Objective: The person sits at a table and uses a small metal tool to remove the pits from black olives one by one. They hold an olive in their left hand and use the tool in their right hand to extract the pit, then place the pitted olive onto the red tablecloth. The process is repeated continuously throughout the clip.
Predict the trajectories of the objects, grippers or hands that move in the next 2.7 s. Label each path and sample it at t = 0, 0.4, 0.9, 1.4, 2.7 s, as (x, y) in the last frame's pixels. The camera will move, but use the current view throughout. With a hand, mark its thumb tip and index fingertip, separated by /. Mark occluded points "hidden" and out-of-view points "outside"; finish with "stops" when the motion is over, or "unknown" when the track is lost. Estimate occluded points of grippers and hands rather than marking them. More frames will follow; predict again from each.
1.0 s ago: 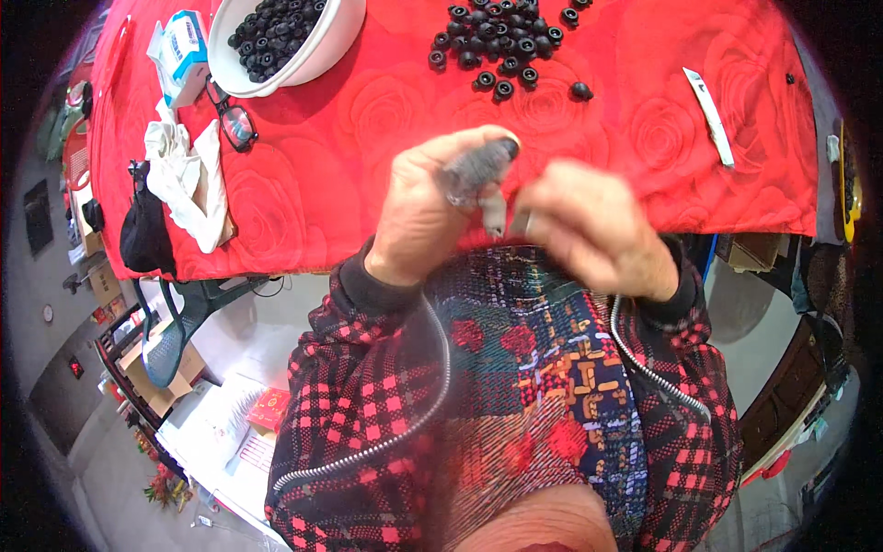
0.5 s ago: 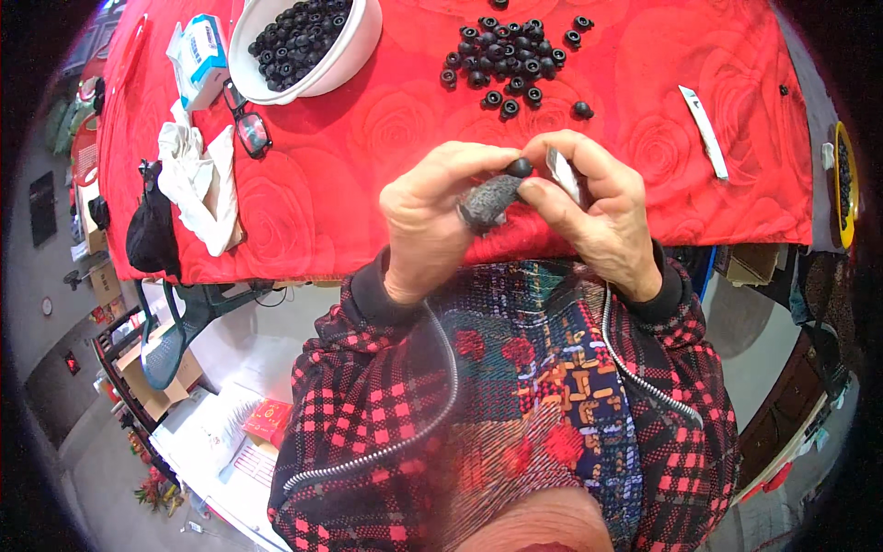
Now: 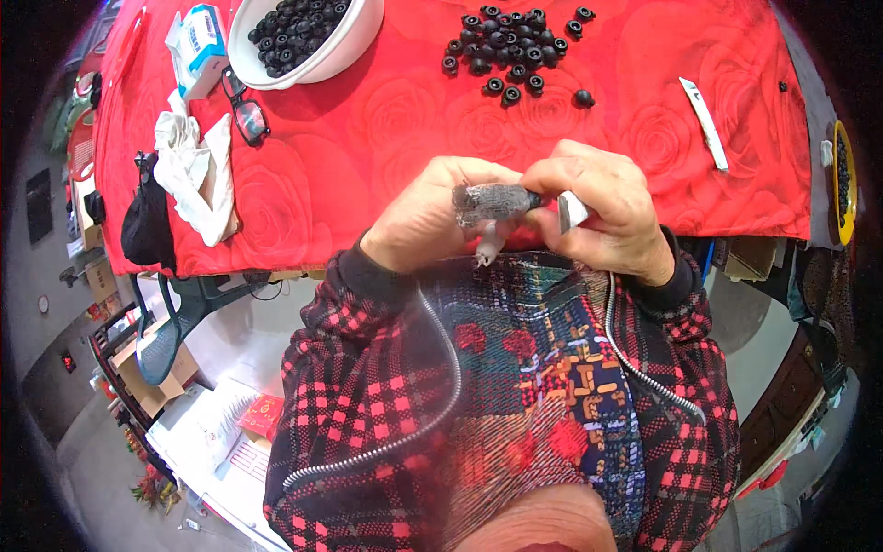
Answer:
small round black olive: (531, 199) (530, 176) (528, 168) (528, 166) (511, 142)
small metal blade tool with white handle: (570, 211) (572, 236) (550, 150) (547, 150) (579, 166)
left hand: (514, 192)/(536, 198) (501, 162)/(536, 161) (499, 167)/(525, 150) (498, 164)/(528, 151) (482, 134)/(519, 142)
right hand: (542, 219)/(534, 178) (540, 208)/(543, 167) (559, 161)/(548, 140) (552, 160)/(547, 141) (550, 191)/(543, 149)

